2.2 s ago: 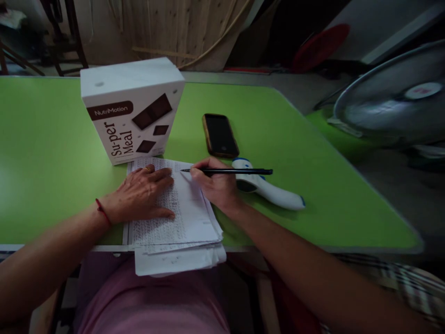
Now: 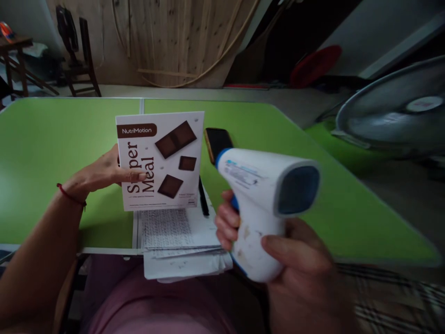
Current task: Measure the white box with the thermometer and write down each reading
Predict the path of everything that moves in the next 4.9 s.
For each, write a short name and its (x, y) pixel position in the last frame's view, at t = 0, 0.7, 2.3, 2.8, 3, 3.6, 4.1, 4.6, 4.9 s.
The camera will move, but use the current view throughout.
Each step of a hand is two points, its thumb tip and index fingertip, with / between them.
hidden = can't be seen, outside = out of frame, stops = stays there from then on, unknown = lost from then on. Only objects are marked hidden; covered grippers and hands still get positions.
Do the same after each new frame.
white Super Meal box: (161, 161) (165, 163) (164, 162) (140, 131) (143, 131) stops
white and blue infrared thermometer: (263, 209) (196, 187) (258, 183) (257, 188) (266, 194) stops
black pen: (202, 195) (202, 195) (202, 195) (202, 195) (202, 195) (219, 177) (241, 175) (231, 181) (225, 183)
left hand: (154, 180)/(159, 163) (158, 184)/(159, 169) (149, 178)/(148, 159) (135, 157)/(123, 128) (136, 160)/(125, 136) (173, 182)/(165, 170) (180, 212)/(175, 188) stops
right hand: (247, 228)/(226, 201) (181, 195)/(174, 186) (251, 196)/(255, 178) (256, 193)/(261, 177) (237, 184)/(239, 174) (215, 166)/(204, 157) (206, 168)/(195, 174) (197, 179)/(201, 183) (195, 181)/(196, 185)

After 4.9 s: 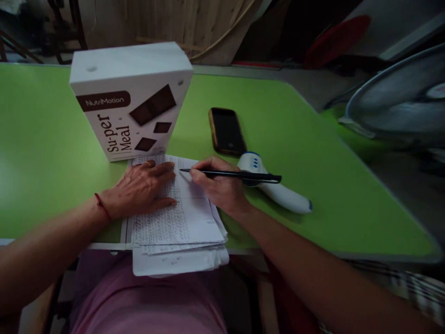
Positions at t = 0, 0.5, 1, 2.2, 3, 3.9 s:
black pen: (231, 174) (228, 175) (230, 175) (236, 174) (244, 173) (241, 173)

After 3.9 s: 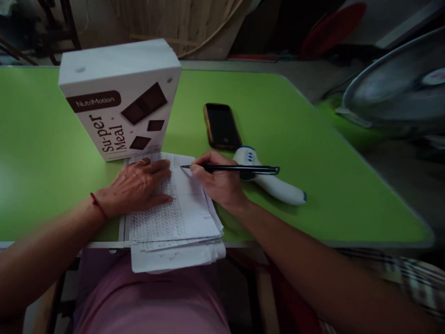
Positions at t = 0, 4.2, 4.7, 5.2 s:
white and blue infrared thermometer: (264, 180) (264, 180) (264, 180) (251, 181)
black pen: (230, 168) (196, 178) stops
left hand: (169, 197)/(167, 174) outside (83, 120)/(55, 66) (112, 139)/(94, 112)
right hand: (192, 164)/(194, 169) (200, 162)/(183, 154) (239, 174)/(256, 153) unknown

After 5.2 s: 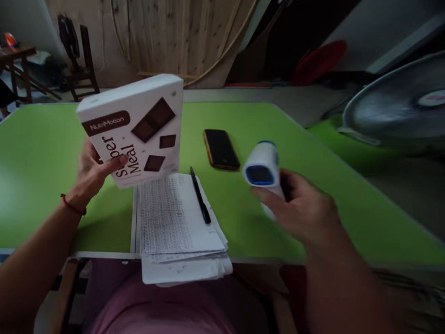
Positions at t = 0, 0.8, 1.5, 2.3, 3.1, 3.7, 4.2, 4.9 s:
white Super Meal box: (136, 134) (158, 170) (156, 169) (140, 147) (133, 137) (135, 132) stops
white and blue infrared thermometer: (242, 198) (170, 197) (178, 196) (250, 189) (268, 197) stops
black pen: (200, 196) (200, 196) (200, 196) (200, 196) (200, 196) (217, 180) (242, 196) (231, 192)
left hand: (130, 161)/(116, 140) (140, 183)/(136, 159) (143, 183)/(138, 158) (128, 168)/(123, 148) (125, 161)/(121, 148) (112, 156)/(91, 143) (181, 216)/(178, 211) (180, 220)/(176, 208)

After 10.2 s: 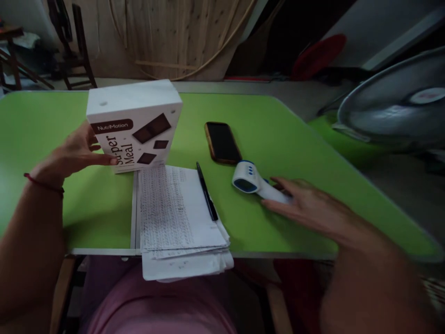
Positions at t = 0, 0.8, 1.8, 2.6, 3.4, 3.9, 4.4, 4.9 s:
white Super Meal box: (136, 128) (147, 145) (147, 145) (146, 146) (135, 121) stops
white and blue infrared thermometer: hidden (205, 169) (172, 167) (171, 166) (266, 180) stops
black pen: (207, 192) (207, 192) (207, 192) (207, 192) (207, 192) (207, 192) (220, 184) (232, 186)
left hand: (128, 158)/(122, 126) (133, 156)/(130, 142) (138, 163)/(137, 141) (138, 164)/(136, 141) (126, 150)/(112, 118) (131, 154)/(124, 135) (145, 153)/(142, 144) (177, 212)/(175, 197)

